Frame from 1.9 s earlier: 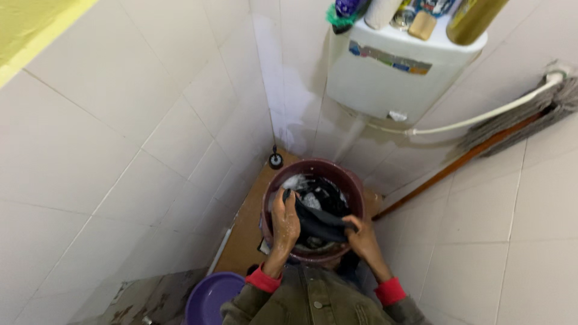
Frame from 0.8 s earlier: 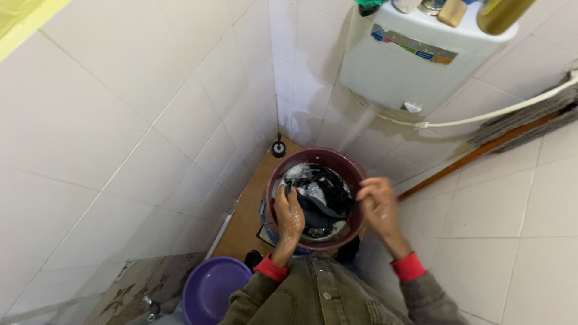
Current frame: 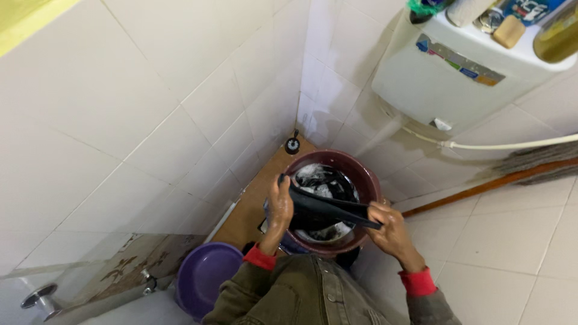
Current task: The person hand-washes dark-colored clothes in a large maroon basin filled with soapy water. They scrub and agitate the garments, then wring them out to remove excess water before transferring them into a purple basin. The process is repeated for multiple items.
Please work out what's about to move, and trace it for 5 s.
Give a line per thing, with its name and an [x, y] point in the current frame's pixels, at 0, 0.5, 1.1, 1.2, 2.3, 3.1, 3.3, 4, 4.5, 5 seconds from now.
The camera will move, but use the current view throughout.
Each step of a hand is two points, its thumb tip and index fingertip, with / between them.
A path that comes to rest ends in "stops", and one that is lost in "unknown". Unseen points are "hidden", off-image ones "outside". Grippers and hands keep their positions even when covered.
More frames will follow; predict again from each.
dark grey garment: [323, 209] [361, 221] [366, 186] [366, 190] [375, 204] [370, 188] [367, 196] [349, 218] [340, 199] [331, 192]
left hand: [287, 178]/[291, 177] [336, 227]/[333, 193] [358, 176]/[353, 188] [363, 179]/[360, 189] [364, 220]/[371, 189] [384, 193]/[387, 179] [371, 195]/[380, 198] [347, 233]/[364, 220] [352, 208]/[345, 196] [344, 171]/[338, 181]
right hand: [362, 220]/[378, 223] [400, 214]/[421, 224] [376, 196]/[384, 201] [366, 200]/[379, 194] [405, 189]/[391, 192] [419, 156]/[408, 141] [400, 191]/[374, 156] [335, 182]/[334, 187] [347, 173]/[342, 177] [331, 222]/[348, 205]

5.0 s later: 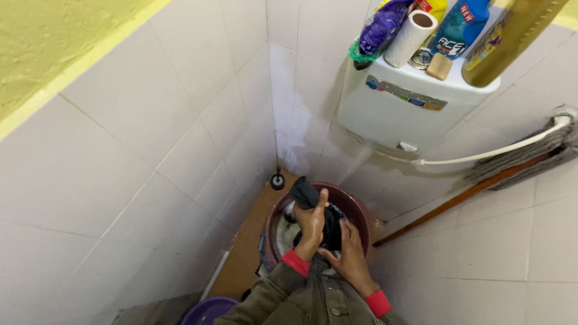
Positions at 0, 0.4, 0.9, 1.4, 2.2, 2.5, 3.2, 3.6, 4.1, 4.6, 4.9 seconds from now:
dark grey garment: [318, 213] [320, 203] [335, 190] [349, 169] [332, 163] [327, 178] [302, 217] [294, 243] [303, 252] [309, 255] [309, 252]
left hand: [326, 190]/[323, 201] [335, 193]/[333, 193] [358, 181]/[348, 174] [341, 176]/[355, 165] [348, 204]/[342, 196] [334, 209]/[333, 205] [319, 214]/[321, 209] [310, 233]/[310, 244] [317, 261]/[315, 270] [261, 275]/[264, 280] [270, 286]/[270, 291]
right hand: [326, 242]/[339, 222] [311, 218]/[318, 204] [324, 208]/[323, 195] [341, 199]/[338, 188] [310, 177]/[313, 178] [307, 190]/[316, 185] [319, 217]/[305, 219] [303, 228]/[303, 235] [307, 222]/[307, 227] [311, 223]/[310, 227] [305, 230]/[304, 234]

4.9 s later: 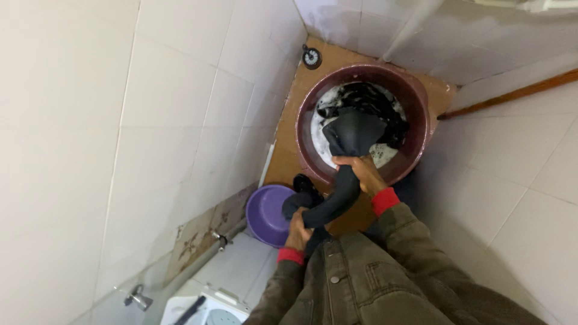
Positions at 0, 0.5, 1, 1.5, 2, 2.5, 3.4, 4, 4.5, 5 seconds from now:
dark grey garment: [344, 176] [321, 173] [333, 182] [351, 200] [356, 161] [353, 201] [360, 179] [349, 173] [356, 174] [298, 197]
left hand: [304, 207]/[306, 209] [333, 176]/[325, 183] [320, 188]/[333, 183] [351, 194]/[367, 197] [369, 175]/[367, 176] [334, 188]/[359, 169] [359, 202]/[348, 197] [345, 208]/[331, 197] [347, 207]/[336, 192] [317, 222]/[305, 213]
right hand: [335, 159]/[336, 161] [320, 196]/[330, 189] [364, 185]/[353, 187] [353, 170]/[329, 163] [337, 153]/[341, 146] [349, 175]/[345, 165] [355, 134]/[353, 137] [348, 119]/[347, 115] [392, 134]/[376, 140] [331, 162]/[325, 165]

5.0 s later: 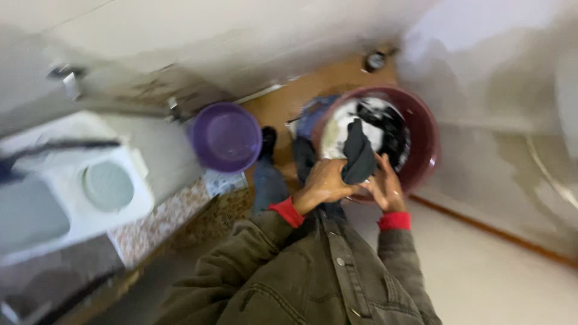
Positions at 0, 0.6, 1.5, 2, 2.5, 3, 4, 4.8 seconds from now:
dark grey garment: [358, 158] [198, 173] [229, 137] stops
left hand: [357, 189]/[345, 173] [212, 174]/[211, 172] [216, 161]/[213, 157] [297, 166]/[298, 163] [346, 156]/[340, 146] [354, 148]/[344, 141] [354, 139]/[345, 126] [368, 156]/[365, 158]
right hand: [384, 158]/[367, 155] [314, 165]/[305, 164] [312, 189]/[305, 187] [377, 191]/[365, 189] [405, 184]/[404, 170] [363, 139]/[375, 142] [367, 157]/[367, 162] [354, 152]/[353, 157]

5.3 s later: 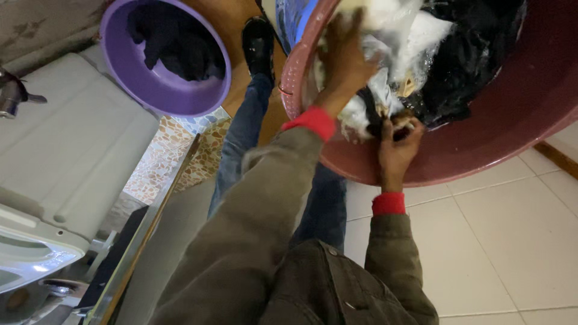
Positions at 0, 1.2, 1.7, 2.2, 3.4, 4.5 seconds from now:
small black-and-white patterned garment: [384, 97] [365, 131] [385, 101] [374, 119] [378, 108] [380, 135]
left hand: [379, 63]/[364, 31] [388, 92]/[378, 88] [368, 64]/[347, 49] [382, 80]/[379, 82] [380, 77]/[371, 78] [389, 111]/[391, 122]
right hand: [389, 122]/[404, 120] [364, 129]/[359, 137] [393, 113]/[406, 108] [361, 126]/[364, 130] [401, 78]/[393, 87] [425, 138]/[434, 115]

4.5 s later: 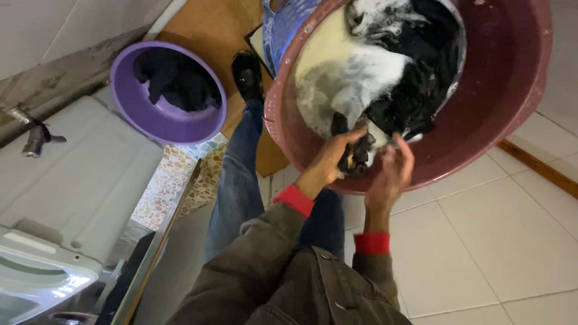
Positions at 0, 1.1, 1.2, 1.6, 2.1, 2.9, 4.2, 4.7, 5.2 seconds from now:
small black-and-white patterned garment: [356, 152] outside outside outside hidden outside outside [71, 290] [41, 251]
left hand: [361, 132]/[365, 140] outside/[469, 269] outside/[489, 323] outside unknown
right hand: [386, 153]/[393, 134] outside/[478, 304] outside outside unknown

